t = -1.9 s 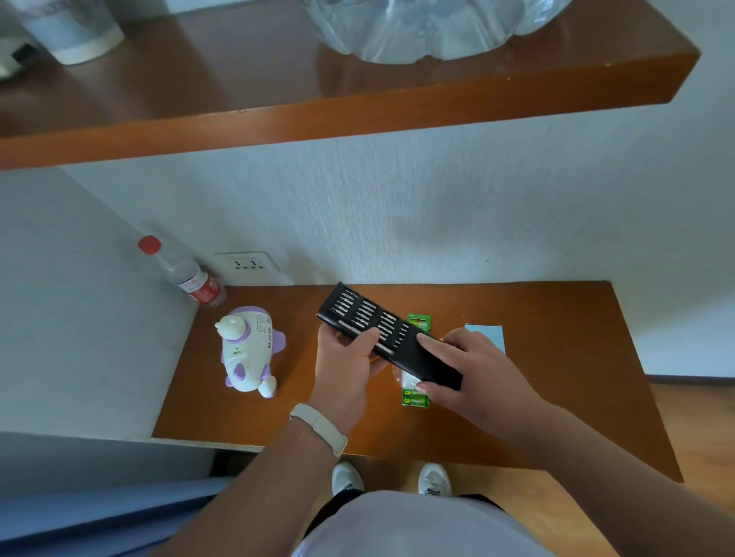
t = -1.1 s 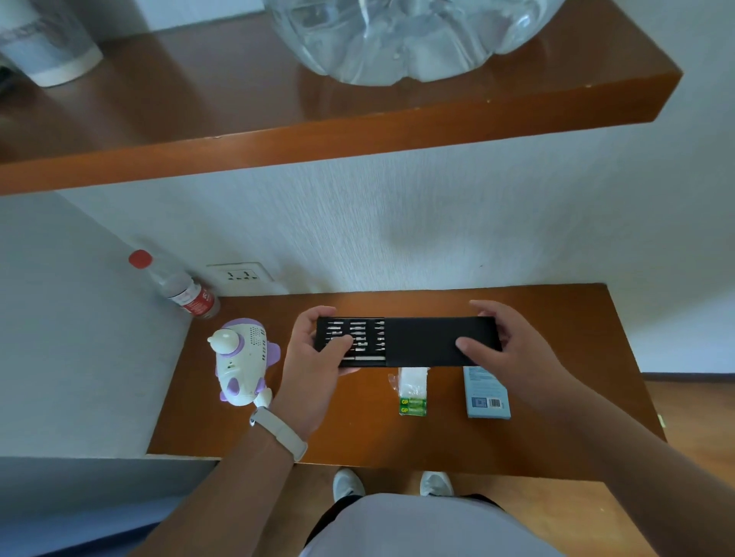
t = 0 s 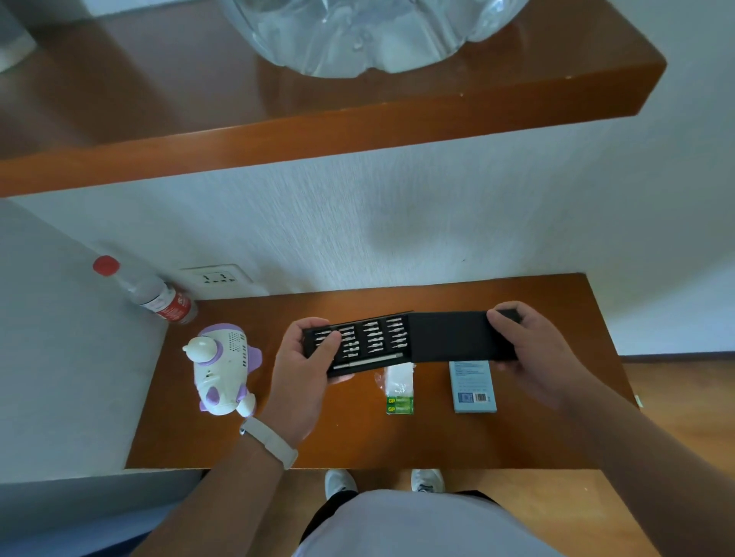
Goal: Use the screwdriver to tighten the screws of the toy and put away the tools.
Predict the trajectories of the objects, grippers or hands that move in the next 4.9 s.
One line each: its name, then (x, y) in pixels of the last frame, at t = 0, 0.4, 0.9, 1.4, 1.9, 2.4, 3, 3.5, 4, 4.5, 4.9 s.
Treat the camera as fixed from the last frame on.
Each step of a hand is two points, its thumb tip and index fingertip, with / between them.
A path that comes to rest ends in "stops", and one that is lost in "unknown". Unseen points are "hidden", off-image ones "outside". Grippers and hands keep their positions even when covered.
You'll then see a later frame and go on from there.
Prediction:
black screwdriver case sleeve: (462, 335) (464, 324) (465, 318) (459, 320) (442, 324) (394, 341) (391, 328) (350, 335) (325, 335) (315, 338) (332, 340)
green and white battery pack: (400, 376) (400, 376) (400, 376) (400, 376) (400, 376) (400, 376) (400, 376) (400, 376) (394, 362) (402, 361) (459, 349)
left hand: (335, 337)/(329, 325) (329, 330)/(324, 316) (328, 324)/(323, 311) (329, 322)/(325, 308) (344, 323)/(338, 311) (382, 336)/(362, 320) (365, 324)/(355, 303) (355, 335)/(356, 328) (327, 335)/(332, 328) (316, 337)/(322, 330) (334, 339)/(340, 332)
right hand: (487, 314)/(480, 321) (490, 301)/(482, 308) (492, 294)/(485, 301) (483, 291)/(480, 300) (465, 297)/(463, 304) (424, 311)/(426, 315) (422, 323)/(421, 321) (359, 356)/(368, 365) (390, 376)/(403, 376) (382, 388)/(416, 378) (440, 379)/(476, 373)

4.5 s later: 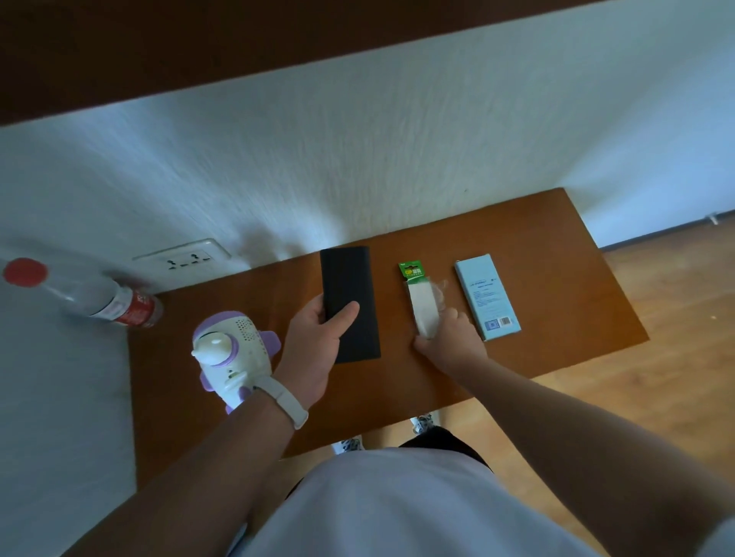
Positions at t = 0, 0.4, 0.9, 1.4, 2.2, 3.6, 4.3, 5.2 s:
black screwdriver case sleeve: (350, 303) (373, 300) (394, 304) (394, 306) (392, 305) (531, 318) outside outside
green and white battery pack: (423, 306) (481, 280) (494, 284) (490, 279) (486, 285) (695, 367) outside outside
light blue box: (487, 296) (487, 296) (487, 296) (487, 289) (495, 295) (704, 403) outside outside
left hand: (355, 301)/(354, 293) (379, 298)/(378, 290) (398, 301)/(394, 292) (400, 304)/(392, 294) (395, 302)/(388, 293) (532, 314)/(542, 298) outside outside
right hand: (413, 337)/(440, 319) (470, 314)/(498, 300) (484, 318)/(511, 300) (471, 310)/(506, 298) (480, 312)/(491, 299) (659, 392)/(661, 369) outside outside

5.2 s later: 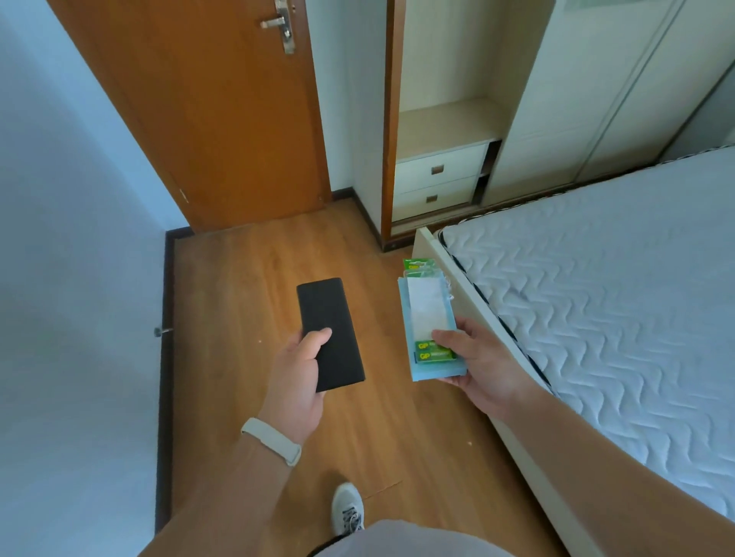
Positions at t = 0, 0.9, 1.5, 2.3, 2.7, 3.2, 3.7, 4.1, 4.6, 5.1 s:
black screwdriver case sleeve: (331, 333) (323, 178) (368, 114) (402, 66) (429, 61) (465, 57) (456, 66) (442, 98) (420, 133) (418, 133)
green and white battery pack: (428, 310) (390, 177) (420, 118) (438, 70) (458, 62) (493, 58) (484, 65) (461, 91) (437, 125) (437, 126)
light blue box: (431, 328) (390, 188) (419, 127) (435, 76) (456, 68) (493, 63) (485, 69) (463, 94) (439, 128) (437, 129)
left hand: (329, 333)/(334, 323) (321, 175)/(326, 175) (369, 108)/(369, 113) (403, 63)/(404, 65) (429, 57)/(431, 59) (466, 55)/(467, 57) (456, 64)/(454, 65) (443, 96)/(440, 97) (423, 131)/(419, 134) (419, 132)/(415, 134)
right hand: (432, 334)/(430, 325) (387, 187)/(391, 188) (416, 122)/(423, 128) (432, 73)/(437, 78) (454, 65)/(459, 70) (493, 60)/(494, 65) (485, 67)/(485, 72) (463, 94)/(462, 95) (439, 129)/(439, 131) (439, 128)/(440, 132)

